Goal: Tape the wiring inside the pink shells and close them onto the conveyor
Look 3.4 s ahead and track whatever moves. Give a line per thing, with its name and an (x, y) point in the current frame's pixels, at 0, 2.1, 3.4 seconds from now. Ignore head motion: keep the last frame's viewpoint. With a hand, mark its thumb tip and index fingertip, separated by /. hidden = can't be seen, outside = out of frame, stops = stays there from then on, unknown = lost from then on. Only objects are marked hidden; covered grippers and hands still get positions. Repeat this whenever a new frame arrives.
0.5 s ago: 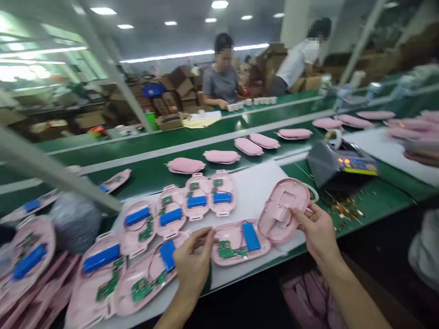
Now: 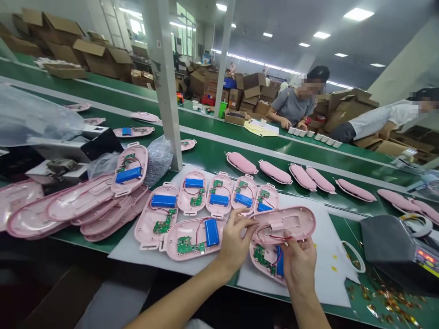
pink oval shell lid: (283, 225) (276, 220) (267, 225)
left hand: (255, 225)/(260, 225) (264, 221)/(259, 217) (265, 226)/(269, 222)
right hand: (288, 230)/(294, 219) (367, 232)/(359, 238) (271, 226)/(275, 227)

